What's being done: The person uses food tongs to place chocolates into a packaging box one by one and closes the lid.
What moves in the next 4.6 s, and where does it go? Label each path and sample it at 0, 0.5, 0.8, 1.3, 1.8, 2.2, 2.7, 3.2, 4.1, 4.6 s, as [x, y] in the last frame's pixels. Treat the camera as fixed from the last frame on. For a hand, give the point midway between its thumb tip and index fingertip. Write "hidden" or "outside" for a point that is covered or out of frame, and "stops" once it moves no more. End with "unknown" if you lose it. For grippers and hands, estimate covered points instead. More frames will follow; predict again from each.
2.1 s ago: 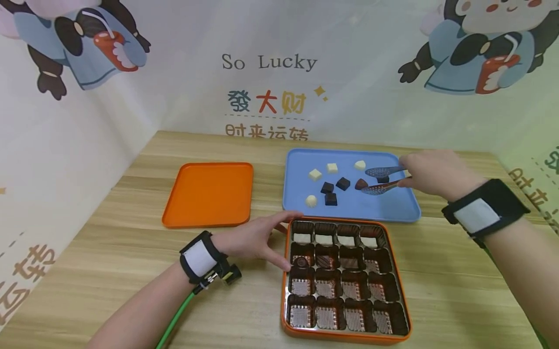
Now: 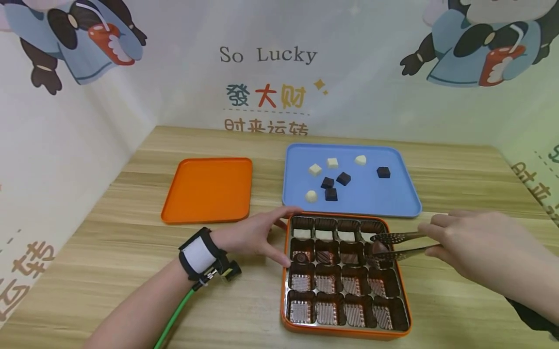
metal food tongs: [406, 244] [396, 251] [387, 253] [375, 252] [389, 230] [346, 184] [331, 189] [331, 189] [337, 253] [314, 270]
brown milk chocolate: [379, 249] [377, 256] [374, 257] [373, 259] stops
round white chocolate: [311, 196] [311, 196] [311, 196] [311, 196] [311, 196] [311, 196] [311, 196] [310, 194] [307, 263] [299, 277]
right hand: [406, 241] [401, 248] [390, 239] [382, 236] [384, 225] [346, 187] [332, 190] [332, 190] [339, 241] [324, 251]

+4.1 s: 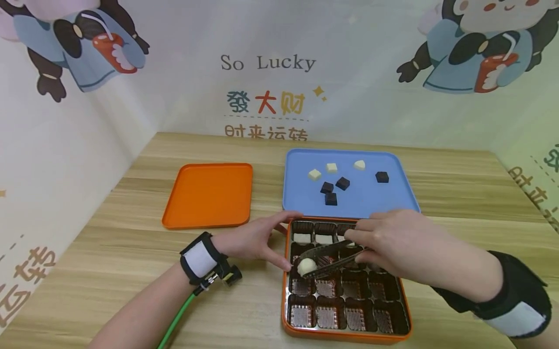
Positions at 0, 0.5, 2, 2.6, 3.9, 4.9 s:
metal food tongs: [336, 256] [314, 274] [355, 163] [330, 172] [372, 232] [331, 283]
round white chocolate: [307, 267] [299, 280] [300, 286] stops
square white chocolate: [314, 174] [314, 174] [314, 174] [313, 174] [339, 236] [324, 284]
right hand: [338, 244] [323, 254] [353, 166] [331, 177] [372, 228] [345, 263]

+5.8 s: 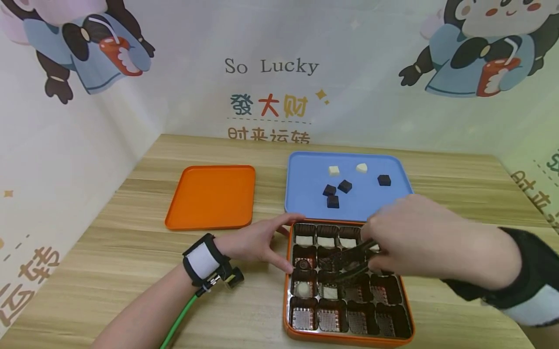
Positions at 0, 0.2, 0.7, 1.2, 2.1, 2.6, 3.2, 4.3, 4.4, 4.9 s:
metal food tongs: [352, 264] [358, 198] [354, 161] [349, 165] [371, 168] [388, 251] [375, 281] [383, 271] [385, 255] [393, 160]
square white chocolate: [334, 171] [334, 171] [334, 171] [333, 170] [345, 170] [354, 256] [353, 285] [353, 292] stops
right hand: [356, 251] [355, 199] [352, 160] [346, 163] [369, 169] [391, 245] [385, 269] [385, 266] [385, 250] [389, 165]

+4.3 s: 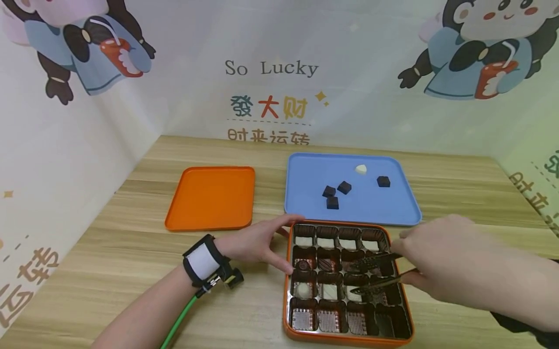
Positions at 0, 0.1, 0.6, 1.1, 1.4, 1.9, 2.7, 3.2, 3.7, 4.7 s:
metal food tongs: [383, 272] [385, 256] [393, 161] [381, 165] [379, 167] [388, 163] [419, 252] [414, 285] [390, 289] [393, 230]
heart-shaped white chocolate: [361, 169] [361, 169] [361, 169] [361, 169] [360, 169] [366, 163] [382, 254] [384, 287] [378, 291] [379, 296]
right hand: [385, 267] [384, 251] [388, 166] [377, 168] [376, 169] [382, 165] [419, 247] [410, 280] [400, 273] [389, 228]

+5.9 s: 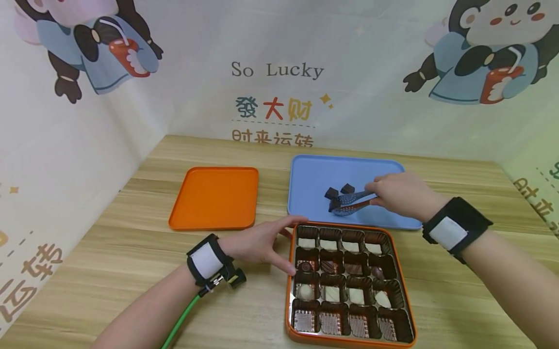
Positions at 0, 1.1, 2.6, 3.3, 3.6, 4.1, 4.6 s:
metal food tongs: [358, 201] [345, 277] hidden [365, 197] [360, 185] [350, 191] [351, 191]
square dark chocolate: [335, 205] [310, 282] hidden [305, 319] stops
right hand: [357, 200] [350, 267] [320, 297] [362, 198] [360, 190] [349, 193] [351, 190]

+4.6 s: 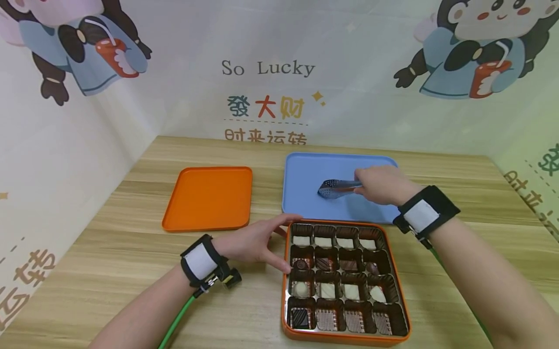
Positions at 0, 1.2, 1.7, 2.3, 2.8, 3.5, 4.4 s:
metal food tongs: [344, 188] [362, 302] [338, 314] [347, 289] [355, 268] [360, 183] [360, 184]
square dark chocolate: [325, 190] [330, 309] [324, 314] [326, 317] stops
right hand: [344, 187] [370, 294] [347, 294] [345, 300] [357, 257] [361, 188] [360, 185]

